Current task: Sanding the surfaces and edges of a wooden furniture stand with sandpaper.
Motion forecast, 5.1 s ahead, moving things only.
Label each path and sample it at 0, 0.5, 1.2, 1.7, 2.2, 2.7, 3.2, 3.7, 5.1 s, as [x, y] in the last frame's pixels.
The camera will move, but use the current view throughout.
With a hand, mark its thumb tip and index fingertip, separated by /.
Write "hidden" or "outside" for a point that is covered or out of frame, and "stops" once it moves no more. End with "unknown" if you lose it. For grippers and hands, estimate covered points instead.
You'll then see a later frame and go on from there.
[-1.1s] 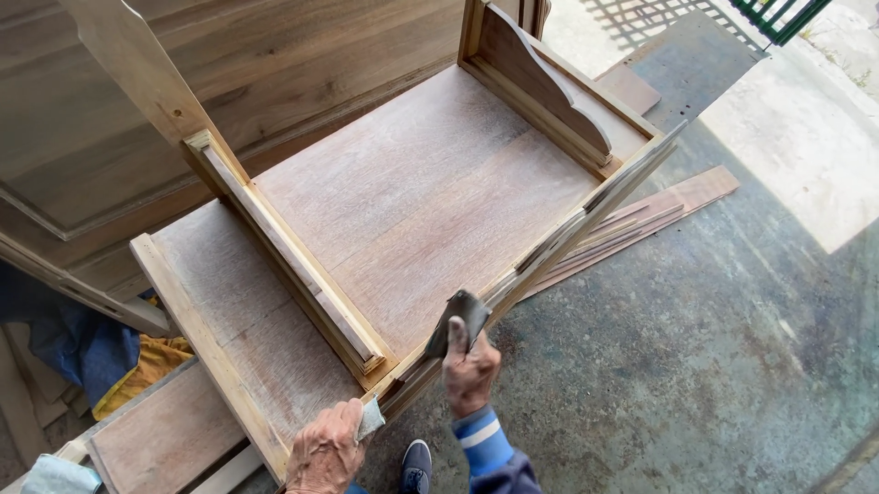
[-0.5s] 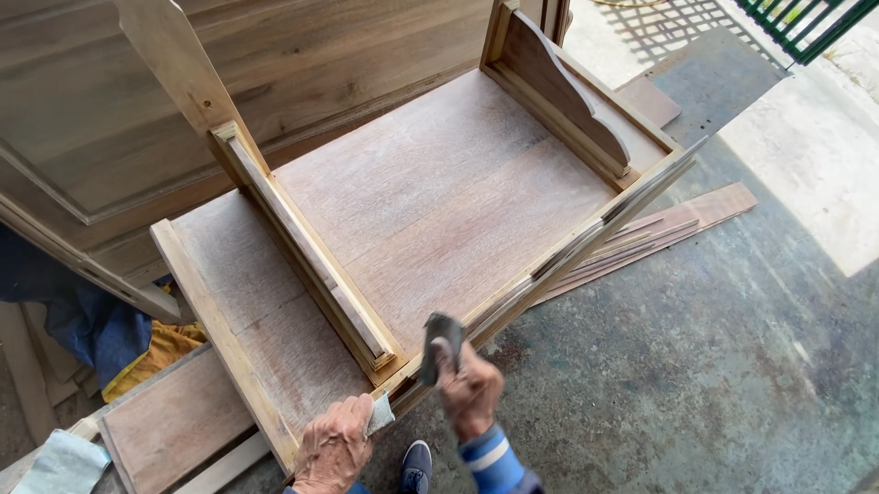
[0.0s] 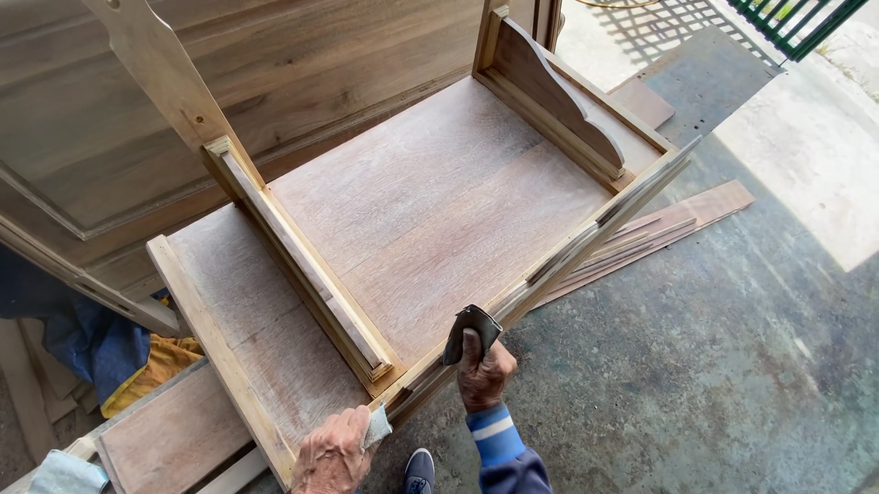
dark gray folded sandpaper: [471, 333] [491, 331] [491, 310] [486, 308] [423, 368] [475, 354] [469, 338] [523, 284] [452, 350]
small light blue sandpaper piece: [376, 425] [378, 429] [375, 430] [380, 425] [379, 427] [375, 422] [408, 398] [403, 400] [399, 404]
left hand: [374, 443]/[368, 415] [378, 435]/[365, 415] [376, 427]/[361, 428] [381, 436]/[368, 417] [373, 429]/[366, 422] [382, 430]/[362, 405] [422, 402]/[406, 388] [410, 404]/[401, 386] [401, 410]/[390, 396]
right hand: [462, 335]/[457, 334] [490, 327]/[484, 318] [494, 306]/[483, 323] [487, 308]/[483, 333] [446, 349]/[446, 381] [484, 341]/[475, 369] [469, 338]/[460, 356] [525, 282]/[514, 311] [467, 337]/[452, 358]

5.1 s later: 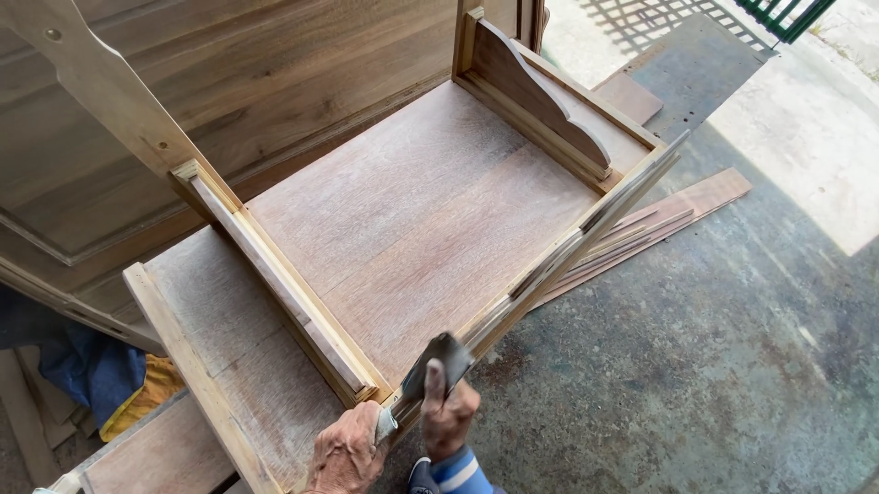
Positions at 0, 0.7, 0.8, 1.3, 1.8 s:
dark gray folded sandpaper: [437, 365] [450, 348] [411, 398] [409, 392] [444, 351]
small light blue sandpaper piece: [385, 424] [373, 435] [378, 443] [377, 436] [377, 435]
left hand: [388, 430]/[375, 416] [361, 439]/[357, 436] [356, 443]/[357, 438] [356, 447]/[358, 438] [366, 445]/[360, 434]
right hand: [451, 351]/[437, 373] [441, 351]/[439, 365] [422, 386]/[412, 404] [414, 384]/[414, 399] [444, 352]/[438, 369]

